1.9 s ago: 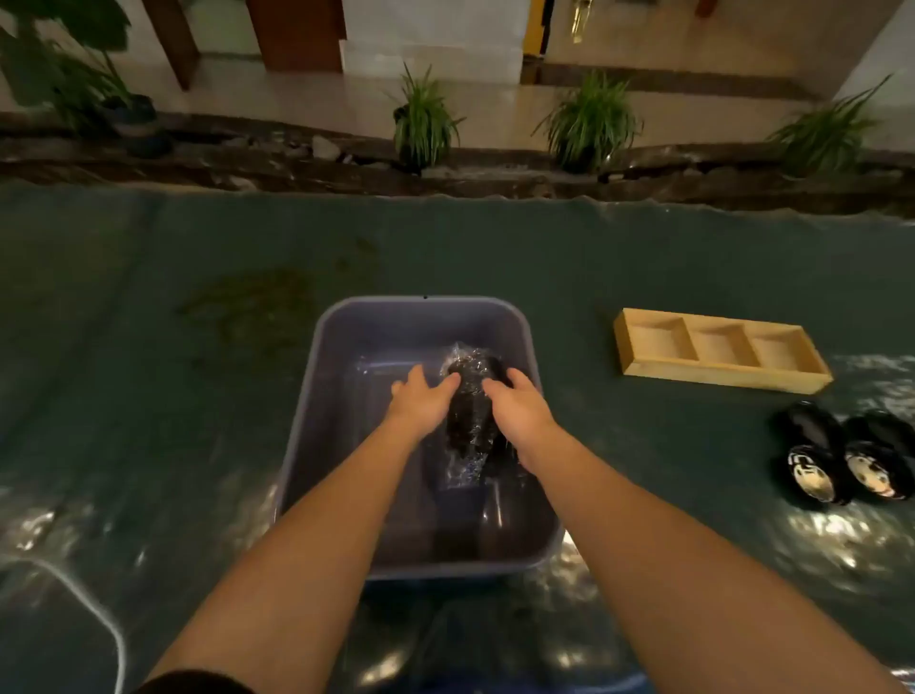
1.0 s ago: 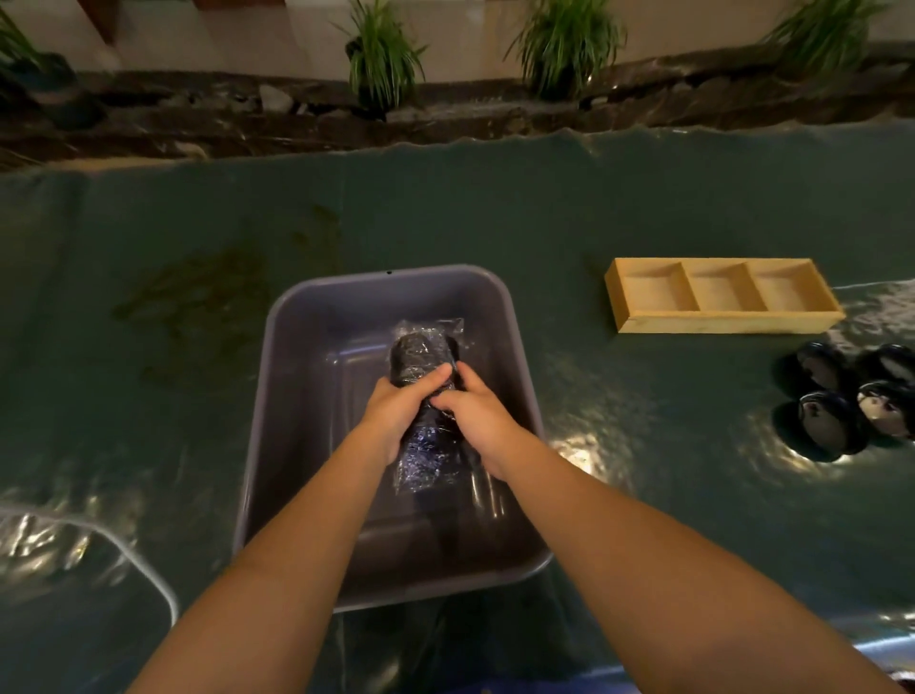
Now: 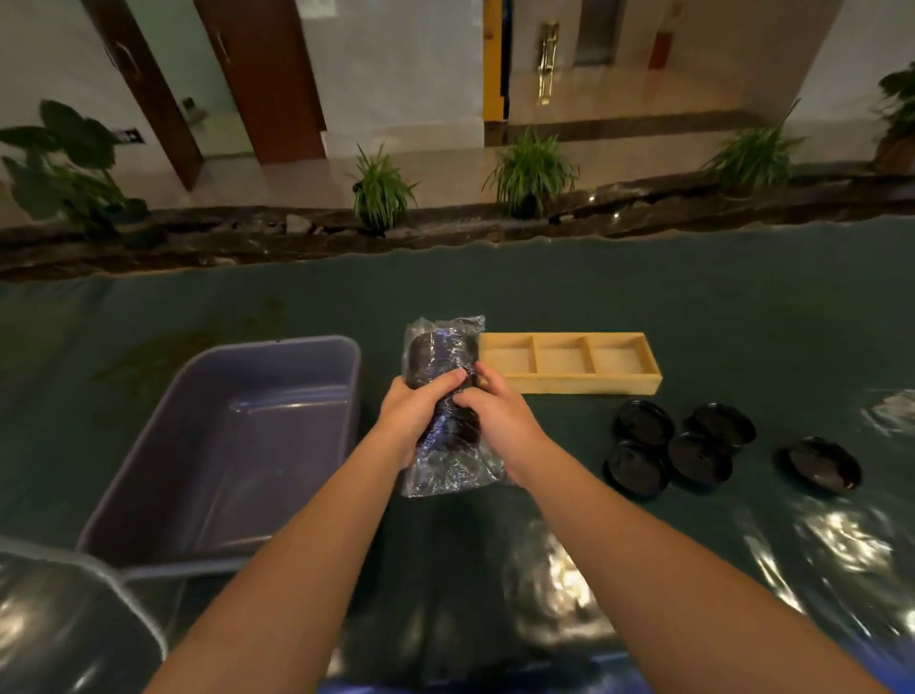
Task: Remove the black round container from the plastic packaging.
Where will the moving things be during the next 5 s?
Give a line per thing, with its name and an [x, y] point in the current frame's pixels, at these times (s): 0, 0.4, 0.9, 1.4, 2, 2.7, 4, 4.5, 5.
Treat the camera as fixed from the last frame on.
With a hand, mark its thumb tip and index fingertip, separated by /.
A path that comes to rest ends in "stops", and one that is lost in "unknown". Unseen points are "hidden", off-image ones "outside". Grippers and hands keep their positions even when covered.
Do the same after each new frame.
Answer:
clear plastic bag: [446, 408] [506, 481] [532, 499] [509, 494] [486, 494] [458, 494] [479, 482] [461, 479] [453, 484]
stack of black lids: [439, 356] [500, 428] [529, 452] [507, 453] [469, 456] [425, 453] [494, 446] [516, 446] [518, 446]
stack of black lids: [445, 398] [507, 468] [533, 487] [509, 486] [471, 489] [426, 487] [495, 477] [516, 478] [517, 479]
stack of black lids: [450, 435] [514, 504] [537, 518] [509, 517] [472, 520] [427, 520] [497, 506] [517, 511] [514, 511]
left hand: [472, 374]/[446, 373] [531, 450]/[505, 451] [552, 464]/[501, 466] [497, 466]/[484, 426] [485, 479]/[448, 463] [384, 487]/[388, 477] [455, 438]/[463, 432] [411, 457]/[364, 434] [498, 454]/[485, 433]
right hand: [452, 400]/[465, 363] [525, 470]/[525, 437] [542, 486]/[551, 463] [536, 488]/[533, 467] [519, 506]/[527, 491] [527, 548]/[525, 523] [543, 550]/[542, 573] [542, 545]/[535, 557] [549, 557]/[535, 554]

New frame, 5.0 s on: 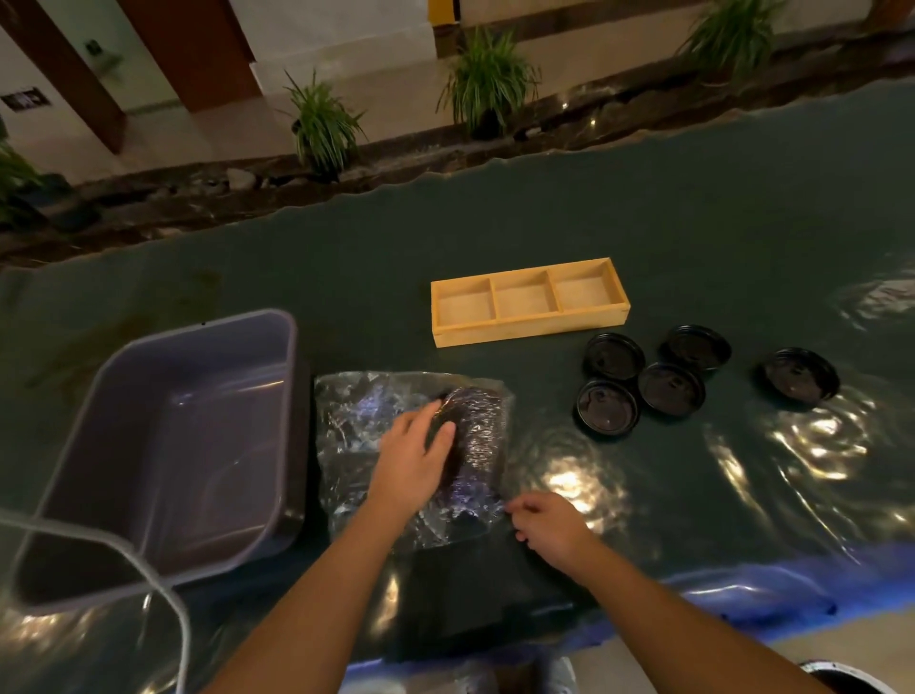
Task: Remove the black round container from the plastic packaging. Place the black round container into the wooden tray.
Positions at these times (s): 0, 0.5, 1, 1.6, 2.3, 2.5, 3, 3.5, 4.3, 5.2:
stack of black lids: [476, 406] [471, 405] [474, 403] [472, 402] [463, 399] [463, 398] [473, 397] [481, 309] [459, 297] [456, 296]
stack of black lids: [470, 481] [478, 473] [482, 471] [493, 463] [482, 475] [481, 476] [480, 476] [482, 472] [483, 462] [481, 477]
left hand: [449, 422]/[437, 398] [432, 444]/[418, 443] [496, 421]/[448, 388] [483, 399]/[446, 395] [465, 407]/[430, 395] [466, 407]/[433, 395] [467, 403]/[435, 393] [467, 405]/[431, 398] [474, 396]/[439, 392] [475, 404]/[443, 393]
right hand: [518, 516]/[504, 513] [526, 507]/[514, 504] [524, 424]/[526, 408] [488, 401]/[484, 368] [480, 395]/[476, 400] [479, 394]/[472, 394] [479, 408]/[479, 402] [485, 314]/[488, 307] [458, 319]/[461, 317] [499, 447]/[488, 421]

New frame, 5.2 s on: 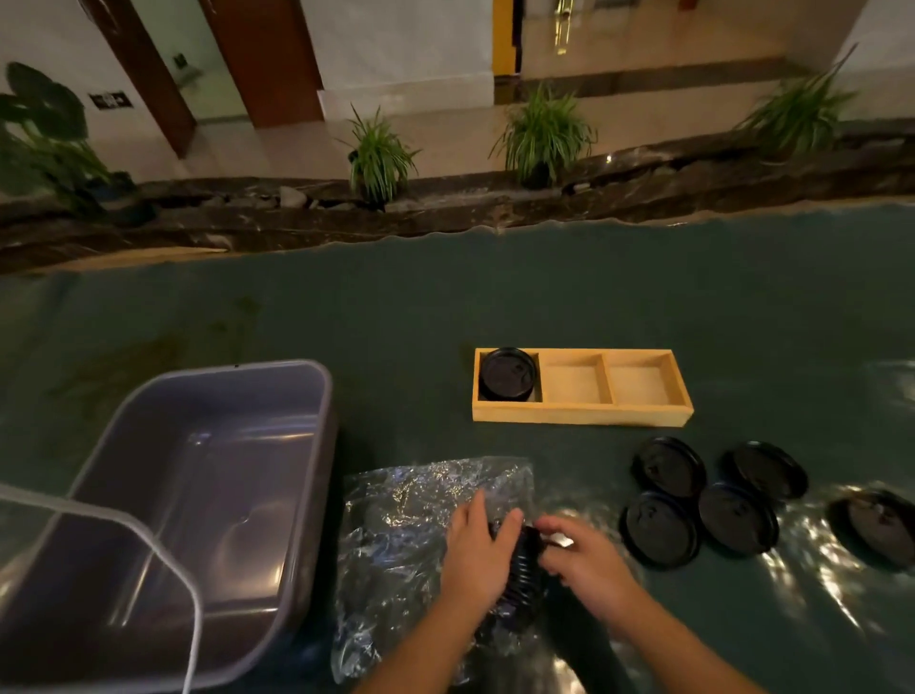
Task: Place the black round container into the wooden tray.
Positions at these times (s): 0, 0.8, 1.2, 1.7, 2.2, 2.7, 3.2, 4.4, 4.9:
stack of black lids: [520, 551] [507, 536] [504, 542] [507, 544] [516, 543] [519, 539] [526, 542] [575, 371] [577, 371]
stack of black lids: [516, 601] [500, 586] [505, 600] [506, 599] [505, 605] [506, 598] [508, 604] [507, 579] [505, 602]
left hand: [517, 508]/[480, 482] [483, 525]/[489, 514] [514, 562]/[487, 524] [516, 568]/[490, 528] [510, 576]/[485, 529] [514, 570]/[493, 532] [523, 572]/[503, 527] [525, 563]/[497, 527] [506, 553]/[488, 527]
right hand: [540, 563]/[529, 528] [520, 571]/[515, 552] [511, 576]/[515, 562] [511, 578]/[506, 555] [521, 572]/[517, 564] [527, 588]/[518, 534] [524, 589]/[520, 534] [550, 395]/[559, 373] [536, 534]/[528, 513]

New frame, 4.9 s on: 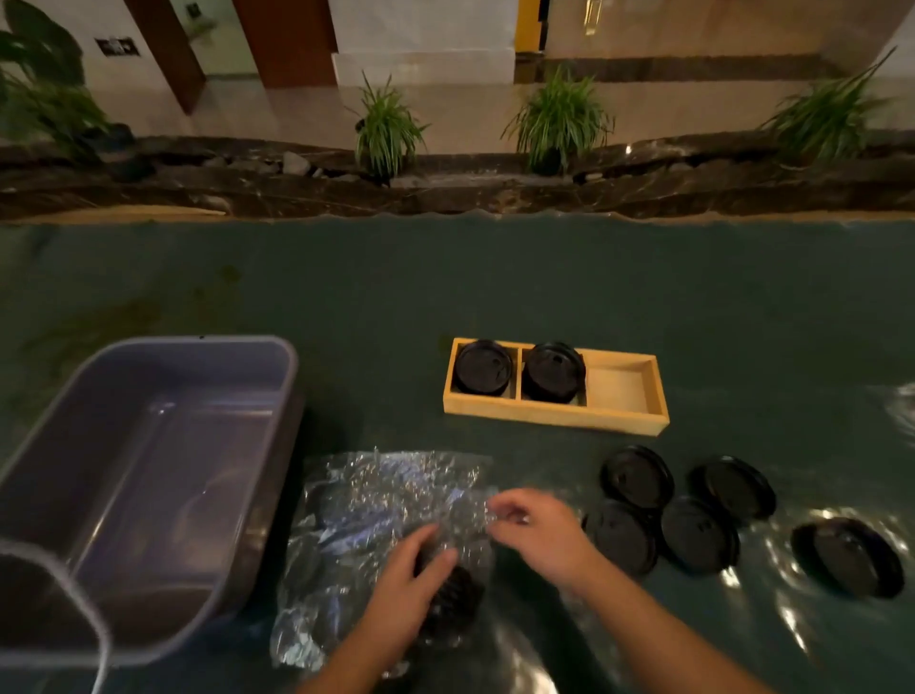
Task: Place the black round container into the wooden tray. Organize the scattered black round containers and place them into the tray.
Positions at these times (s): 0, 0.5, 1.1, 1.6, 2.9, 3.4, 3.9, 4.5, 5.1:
stack of black lids: [449, 598] [455, 591] [496, 556] [596, 493] [621, 380] stops
black round lid: [620, 538] [620, 538] [620, 538] [620, 538] [620, 538] [619, 536] [658, 555] [720, 624] [761, 586]
left hand: [455, 549]/[442, 521] [433, 539]/[445, 548] [446, 519]/[456, 529] [459, 403]/[433, 378] [460, 395]/[435, 375] [514, 446]/[508, 424] [574, 483]/[572, 484] [731, 569]/[769, 621] [743, 526]/[808, 582]
right hand: [487, 533]/[482, 511] [440, 634]/[446, 579] [488, 562]/[491, 548] [599, 482]/[595, 476] [665, 480]/[664, 478] [651, 544]/[661, 566] [668, 585]/[673, 585] [746, 623]/[734, 637] [846, 590]/[839, 566]

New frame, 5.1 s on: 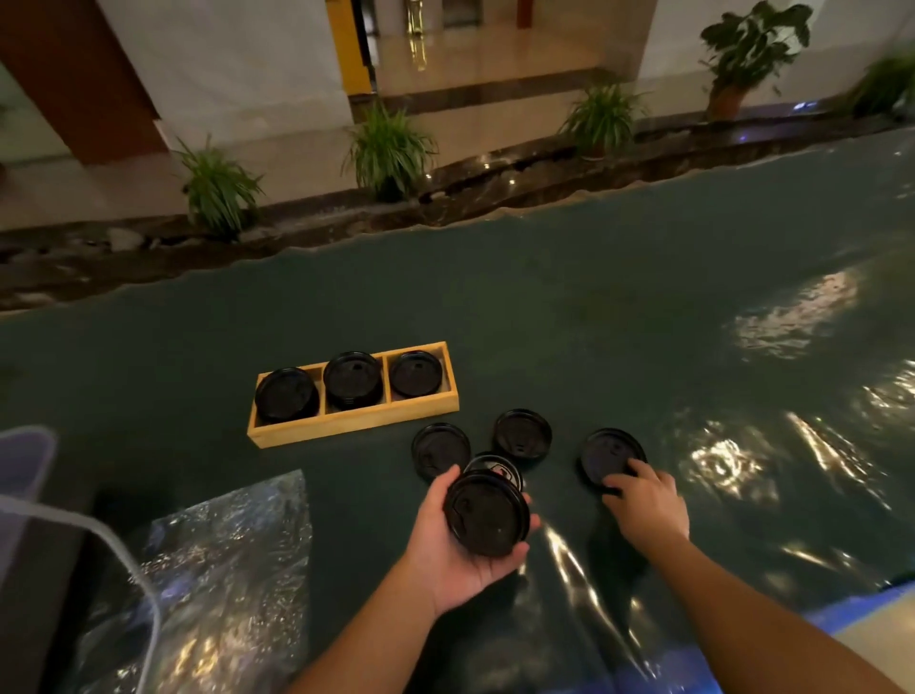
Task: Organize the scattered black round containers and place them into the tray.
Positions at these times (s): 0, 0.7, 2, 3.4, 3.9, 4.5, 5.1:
black round lid: [612, 458] [501, 501] [402, 560] hidden hidden hidden hidden
black round lid: [493, 472] hidden [505, 471] [385, 534] [402, 508] hidden hidden
black round lid: [522, 435] [522, 435] [522, 435] [522, 423] [510, 429] [417, 514] [343, 551]
left hand: [469, 467]/[528, 496] [462, 467]/[526, 500] [373, 521]/[419, 526] [354, 499]/[408, 502] [371, 473]/[422, 480] [393, 481]/[445, 495] [307, 522]/[369, 517]
right hand: [606, 493]/[605, 475] [515, 533]/[506, 512] [508, 494]/[501, 498] [519, 444]/[523, 432] [519, 445]/[522, 448] [430, 560]/[433, 561] [441, 476]/[433, 458]

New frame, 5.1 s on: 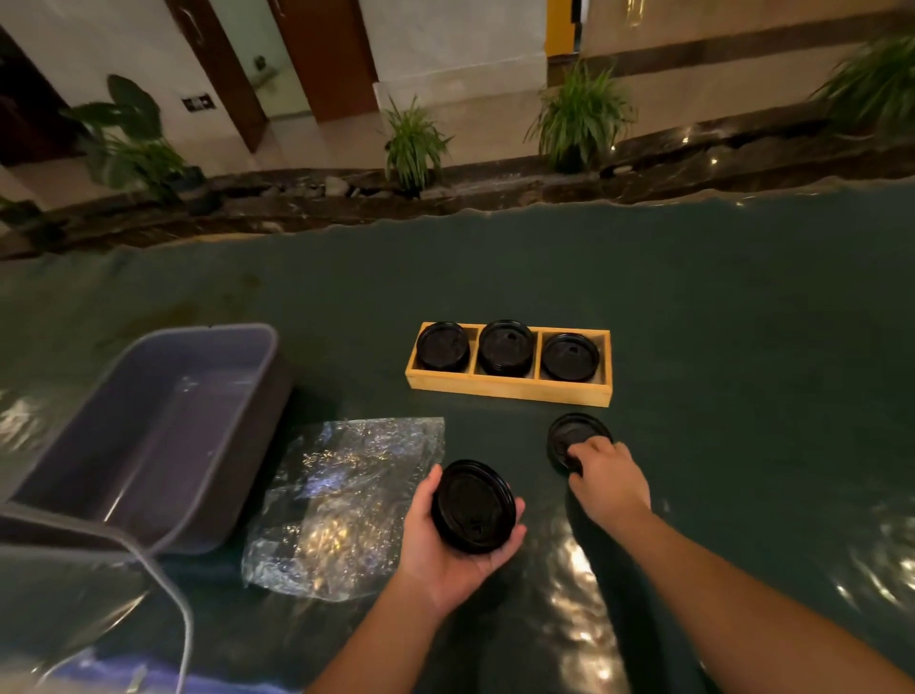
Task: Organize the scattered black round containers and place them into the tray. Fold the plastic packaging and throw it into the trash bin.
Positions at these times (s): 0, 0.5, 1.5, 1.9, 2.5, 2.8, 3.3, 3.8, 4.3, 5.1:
clear plastic bag: [347, 505] [347, 505] [347, 505] [347, 505] [347, 505] [347, 505] [347, 505] [369, 508] hidden hidden
black round lid: [473, 505] [511, 505] hidden hidden hidden hidden hidden hidden hidden hidden
black round lid: [578, 442] [551, 462] [542, 472] [540, 418] [568, 341] [566, 346] stops
left hand: [449, 468]/[502, 483] [490, 464]/[539, 480] [533, 430]/[579, 458] [456, 375]/[456, 377] [424, 362]/[416, 349] [423, 361]/[415, 347] [406, 359]/[391, 353] [372, 436]/[373, 432] unknown
right hand: [576, 468]/[571, 446] [559, 503]/[552, 483] [554, 480]/[547, 447] [551, 429]/[555, 410] [581, 352]/[587, 343] [577, 348]/[589, 354] [584, 336]/[621, 330] [558, 394]/[578, 387] unknown

